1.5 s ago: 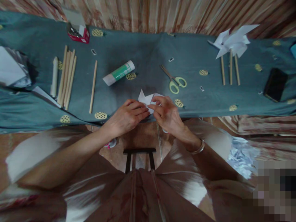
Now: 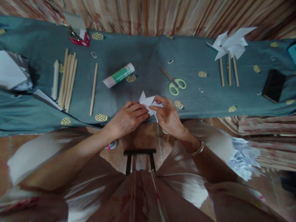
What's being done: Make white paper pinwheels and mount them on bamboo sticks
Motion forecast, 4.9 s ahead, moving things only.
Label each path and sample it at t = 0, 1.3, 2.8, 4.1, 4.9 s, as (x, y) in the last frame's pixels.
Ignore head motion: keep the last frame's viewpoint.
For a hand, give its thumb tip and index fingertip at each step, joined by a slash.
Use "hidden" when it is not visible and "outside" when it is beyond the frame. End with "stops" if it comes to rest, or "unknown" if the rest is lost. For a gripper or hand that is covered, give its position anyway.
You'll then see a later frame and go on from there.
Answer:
right hand: (157, 110)/(148, 109) (155, 113)/(153, 113) (155, 111)/(155, 114) (155, 111)/(155, 114) (156, 111)/(149, 108)

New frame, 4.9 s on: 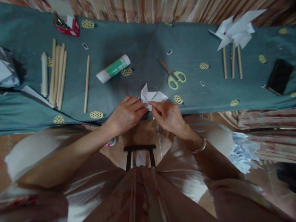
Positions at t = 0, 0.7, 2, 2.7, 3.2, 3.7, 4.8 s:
white paper pinwheel: (150, 101) (150, 100) (152, 100) (151, 100) (151, 99) (150, 98) (142, 83)
left hand: (145, 112)/(147, 111) (144, 112)/(148, 110) (142, 104)/(145, 104) (142, 105)/(145, 105) (141, 105)/(146, 106) (142, 102)/(146, 101) (142, 82)/(138, 80)
right hand: (154, 107)/(147, 104) (154, 110)/(147, 105) (160, 96)/(156, 95) (160, 97)/(157, 95) (156, 98)/(156, 89) (152, 94)/(154, 81) (146, 80)/(142, 66)

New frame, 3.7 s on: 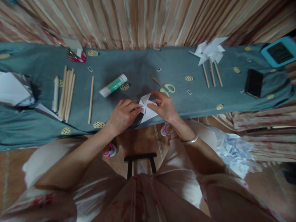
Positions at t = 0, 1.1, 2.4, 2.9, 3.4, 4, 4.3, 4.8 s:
white paper pinwheel: (146, 107) (138, 97) (123, 83) (126, 85) stops
left hand: (139, 112)/(143, 111) (137, 96)/(135, 94) (125, 82)/(125, 83) (128, 85)/(127, 84) (129, 86)/(128, 84) stops
right hand: (148, 104)/(149, 93) (141, 94)/(138, 83) (130, 93)/(128, 93) (131, 91)/(131, 91) stops

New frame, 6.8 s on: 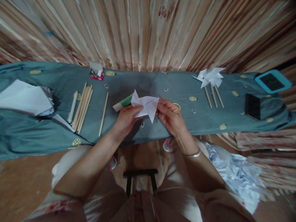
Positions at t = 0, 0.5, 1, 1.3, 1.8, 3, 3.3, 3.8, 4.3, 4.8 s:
white paper pinwheel: (145, 106) (147, 108) (147, 112) (146, 115) stops
left hand: (144, 106)/(143, 106) (146, 110)/(146, 110) (146, 113)/(145, 111) (147, 115)/(145, 116) (148, 119)/(148, 115) (150, 119)/(148, 118) (151, 120)/(149, 118) (151, 120)/(149, 118) (152, 120)/(150, 119) (150, 117)/(148, 116)
right hand: (157, 106)/(156, 103) (156, 112)/(151, 107) (157, 117)/(150, 109) (155, 121)/(149, 117) (153, 124)/(150, 124) (151, 120)/(155, 128) (152, 120)/(156, 128) (151, 119)/(155, 128) (151, 119)/(155, 127) (151, 118)/(152, 123)

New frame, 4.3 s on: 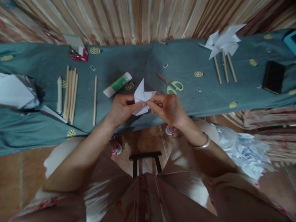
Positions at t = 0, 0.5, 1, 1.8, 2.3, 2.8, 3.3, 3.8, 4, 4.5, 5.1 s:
white paper pinwheel: (144, 100) (143, 99) (135, 89) (138, 91) (121, 80) (91, 67) (100, 74) (127, 93) (127, 96) (129, 97) (130, 98)
left hand: (147, 104)/(146, 102) (145, 100)/(144, 99) (138, 91)/(135, 91) (139, 92)/(137, 93) (122, 82)/(119, 81) (94, 68)/(93, 73) (101, 76)/(102, 79) (129, 90)/(129, 97) (130, 91)/(126, 103) (132, 92)/(131, 98) (133, 93)/(131, 99)
right hand: (147, 103)/(152, 111) (147, 101)/(148, 107) (148, 93)/(152, 99) (140, 91)/(142, 95) (149, 76)/(150, 86) (138, 76)/(140, 84) (127, 51)/(130, 56) (70, 41)/(73, 48) (68, 46)/(74, 52) (69, 50)/(73, 52) (69, 51)/(71, 50)

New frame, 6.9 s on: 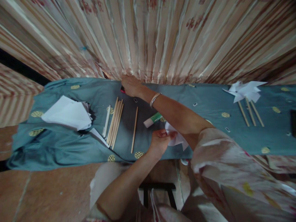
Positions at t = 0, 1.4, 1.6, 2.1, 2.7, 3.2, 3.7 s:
white paper pinwheel: (176, 136) (172, 121) (173, 122) (171, 121) (169, 120) stops
small metal thumbtack: hidden (193, 117) (193, 122) (187, 123) (182, 124) (180, 125) (179, 128)
left hand: (184, 132)/(177, 134) (177, 122)/(170, 121) (177, 123)/(171, 123) (175, 122)/(169, 121) (170, 122)/(168, 121) stops
right hand: (123, 87)/(123, 87) (198, 113)/(192, 116) (197, 120)/(192, 122) (187, 121)/(186, 124) (185, 121)/(182, 124) (181, 125)/(180, 125) (180, 129)/(178, 130)

